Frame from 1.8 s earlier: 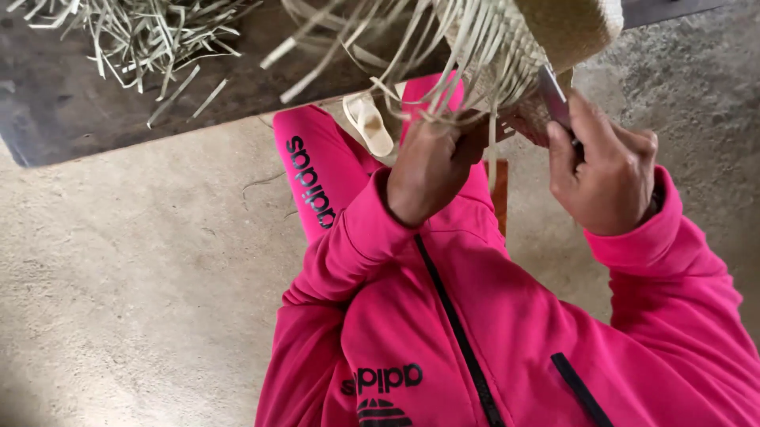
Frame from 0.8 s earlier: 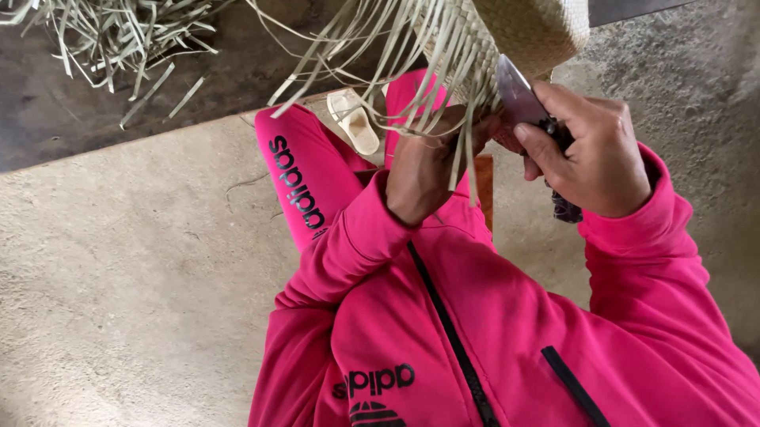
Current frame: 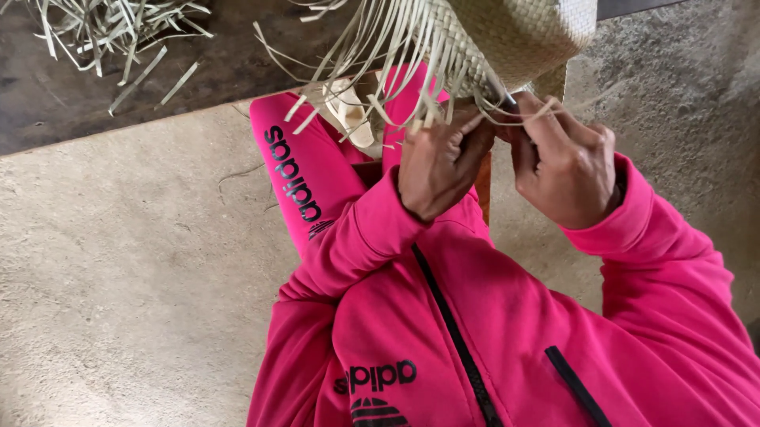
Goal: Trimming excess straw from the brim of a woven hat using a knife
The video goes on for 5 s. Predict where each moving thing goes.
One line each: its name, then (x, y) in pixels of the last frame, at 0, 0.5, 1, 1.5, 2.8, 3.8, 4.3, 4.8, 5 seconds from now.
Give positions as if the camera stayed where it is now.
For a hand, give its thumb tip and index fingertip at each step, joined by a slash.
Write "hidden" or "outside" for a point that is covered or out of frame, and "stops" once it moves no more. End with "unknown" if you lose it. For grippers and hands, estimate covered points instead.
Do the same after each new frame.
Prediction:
woven straw hat: (505, 42) (496, 60) (550, 32) (533, 24) (558, 47) (541, 57) (539, 61) (518, 57) (527, 59)
knife with dark wrapped handle: (511, 109) (484, 126) (535, 104) (503, 108) (536, 133) (517, 126) (524, 129) (504, 148) (485, 162)
left hand: (489, 128)/(493, 113) (482, 152)/(485, 129) outside (462, 154)/(483, 124) (506, 122)/(504, 111) (494, 117)/(496, 128) unknown
right hand: (524, 127)/(519, 98) (498, 139)/(498, 132) (526, 91)/(521, 60) (492, 104)/(500, 80) (528, 119)/(536, 153) (508, 123)/(509, 130) (504, 120)/(503, 140) (486, 140)/(487, 147) (477, 164)/(485, 150)

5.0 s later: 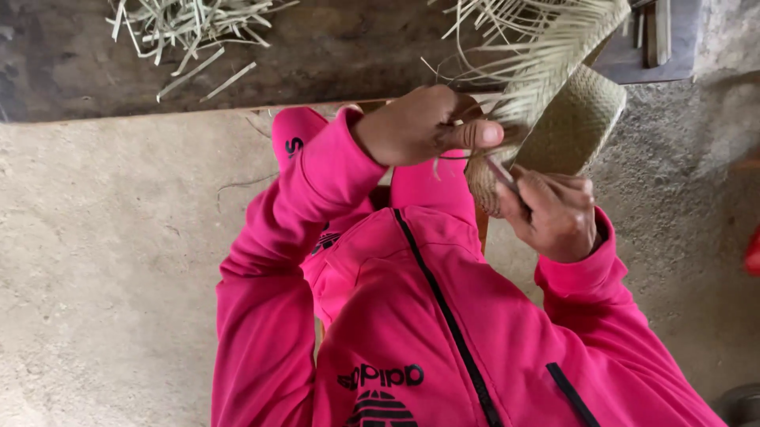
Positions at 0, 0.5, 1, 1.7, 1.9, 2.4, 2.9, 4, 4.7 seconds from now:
woven straw hat: (556, 101) (453, 56) (468, 59) (482, 63) (481, 60) (493, 62) (474, 69) (492, 45) (489, 71)
knife with dark wrapped handle: (508, 184) (492, 158) (509, 155) (515, 157) (512, 154) (511, 147) (494, 146) (514, 148) (511, 159)
left hand: (508, 136)/(478, 141) (447, 180)/(433, 166) (476, 141)/(456, 156) (477, 153)/(465, 158) (477, 153)/(467, 154) (484, 139)/(463, 162) (472, 142)/(456, 163) outside (469, 142)/(448, 126)
right hand: (502, 184)/(508, 174) (484, 166)/(497, 144) (502, 146)/(492, 118) (508, 150)/(505, 111) (501, 146)/(492, 120) (506, 137)/(508, 111) (486, 146)/(486, 126) (511, 146)/(514, 124) (505, 161)/(514, 138)

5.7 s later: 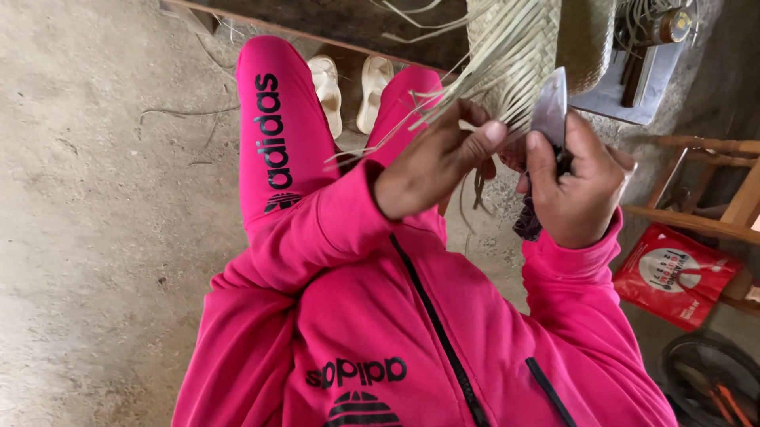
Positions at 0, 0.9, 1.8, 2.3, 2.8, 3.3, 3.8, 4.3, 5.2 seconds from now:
woven straw hat: (540, 53) (534, 55) (532, 66) (550, 68) (558, 75) (556, 79) (558, 81) (560, 84) (559, 90)
knife with dark wrapped handle: (544, 145) (530, 141) (523, 152) (552, 155) (566, 159) (587, 156) (585, 160) (586, 157) (587, 166)
left hand: (500, 128)/(490, 144) (471, 206)/(509, 182) (491, 161)/(468, 121) (508, 143)/(505, 144) (530, 135)/(532, 160) (539, 141)/(539, 156) (542, 145)/(540, 150) (544, 146)/(535, 160) (544, 146)/(529, 159)
right hand: (538, 127)/(534, 121) (525, 133)/(519, 131) (517, 139)/(526, 123) (545, 137)/(538, 146) (557, 141)/(557, 158) (569, 148)/(569, 140) (569, 151)/(570, 152) (569, 146)/(574, 154) (568, 157)/(574, 163)

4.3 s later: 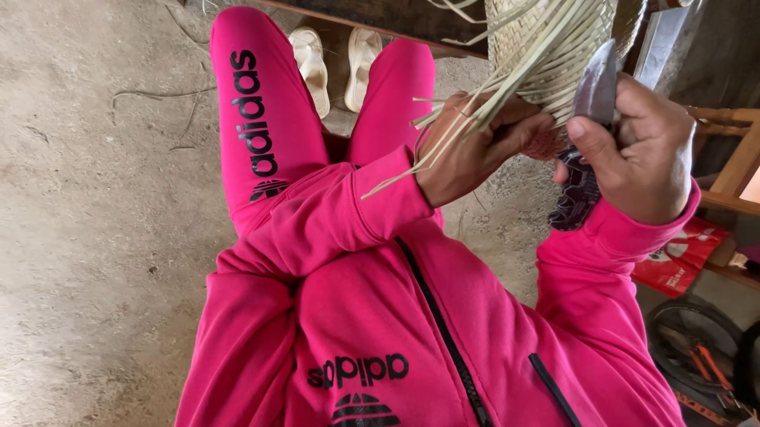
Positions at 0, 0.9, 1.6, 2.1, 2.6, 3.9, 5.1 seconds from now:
woven straw hat: (560, 50) (560, 57) (558, 58) (550, 50) (554, 46) (610, 16) (591, 55)
knife with dark wrapped handle: (588, 133) (588, 142) (583, 137) (563, 135) (529, 121) (590, 124) (553, 143)
left hand: (542, 122)/(532, 137) (542, 122)/(525, 136) (540, 124)/(530, 137) (533, 126)/(537, 130) (508, 134)/(517, 138) unknown
right hand: (569, 121)/(574, 129) (568, 133)/(574, 140) (564, 118)/(567, 128) (562, 123)/(573, 88) (544, 136)/(542, 117) (572, 122)/(573, 126) (541, 145)/(548, 123)

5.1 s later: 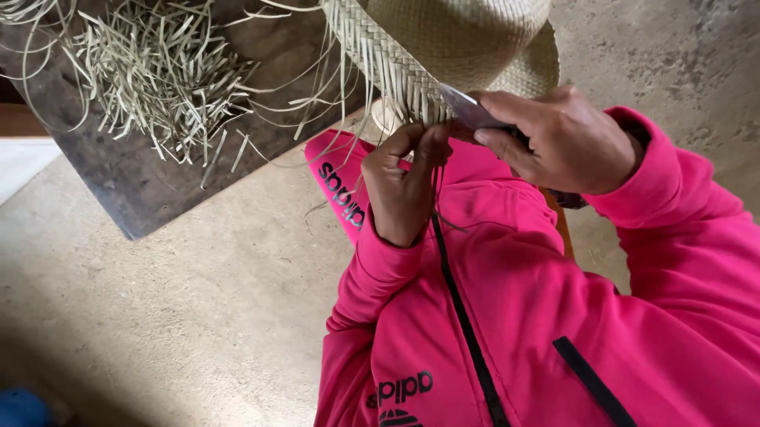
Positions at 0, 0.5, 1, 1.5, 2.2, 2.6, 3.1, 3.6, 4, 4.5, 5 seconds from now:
woven straw hat: (451, 47) (459, 49) (470, 63) (469, 53) (460, 54) (461, 43) (466, 52) (462, 59) (464, 61) (471, 62) (473, 65)
knife with dark wrapped handle: (493, 122) (493, 117) (465, 119) (469, 109) (454, 111) (467, 92) (461, 109) (485, 121) (495, 121) (498, 126) (497, 118)
bunch of straw trimmings: hidden hidden hidden hidden hidden hidden hidden (425, 168) (433, 142) stops
left hand: (439, 130)/(446, 139) (455, 133)/(458, 134) (453, 139)/(456, 136) (445, 144)/(457, 147) (438, 148)/(453, 166) (22, 109)/(18, 78) (414, 154)/(394, 128) (440, 126)/(438, 152) (451, 127)/(455, 143) (460, 128)/(468, 133) (457, 130)/(450, 154)
right hand: (480, 134)/(475, 110) (476, 127)/(485, 114) (478, 126)/(477, 110) (483, 120)/(484, 107) (479, 134)/(469, 120) (470, 97)/(476, 88) (466, 117)/(477, 125) (479, 127)/(477, 107) (478, 125)/(459, 87) (484, 131)/(466, 67) (486, 120)/(484, 101)

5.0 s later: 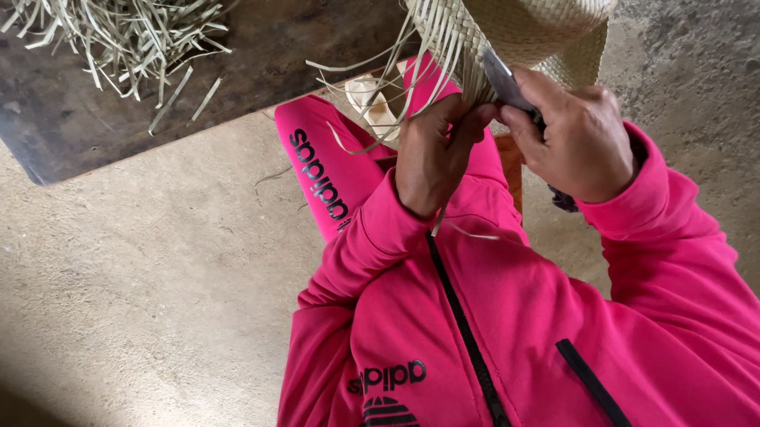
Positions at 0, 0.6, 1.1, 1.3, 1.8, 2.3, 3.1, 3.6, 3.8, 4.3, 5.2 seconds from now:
woven straw hat: (517, 42) (523, 46) (532, 21) (529, 10) (514, 25) (513, 29) (517, 29) (516, 33) (519, 35) (523, 31) (523, 37)
knife with dark wrapped handle: (522, 107) (491, 96) (525, 79) (516, 77) (490, 81) (520, 109) (522, 104) (537, 107) (542, 108) (546, 96) (507, 74)
bunch of straw trimmings: (463, 119) (458, 128) (374, 217) (157, 163) hidden hidden hidden hidden hidden hidden hidden
left hand: (490, 109)/(474, 135) (481, 117)/(472, 141) (417, 151)/(419, 154) (46, 80)/(117, 60) (391, 130)/(412, 118) (469, 95)/(471, 118) (474, 95)/(477, 98) (476, 101)/(479, 113) (480, 99)/(481, 114) (488, 97)/(491, 100) (474, 106)/(486, 121)
right hand: (510, 107)/(513, 86) (503, 113)/(501, 103) (528, 89)/(531, 74) (517, 83)/(522, 67) (497, 99)/(494, 79) (506, 103)/(506, 66) (498, 101)/(493, 67) (512, 97)/(536, 115) (519, 99)/(535, 111) (528, 83)/(527, 86) (532, 96)/(523, 85)

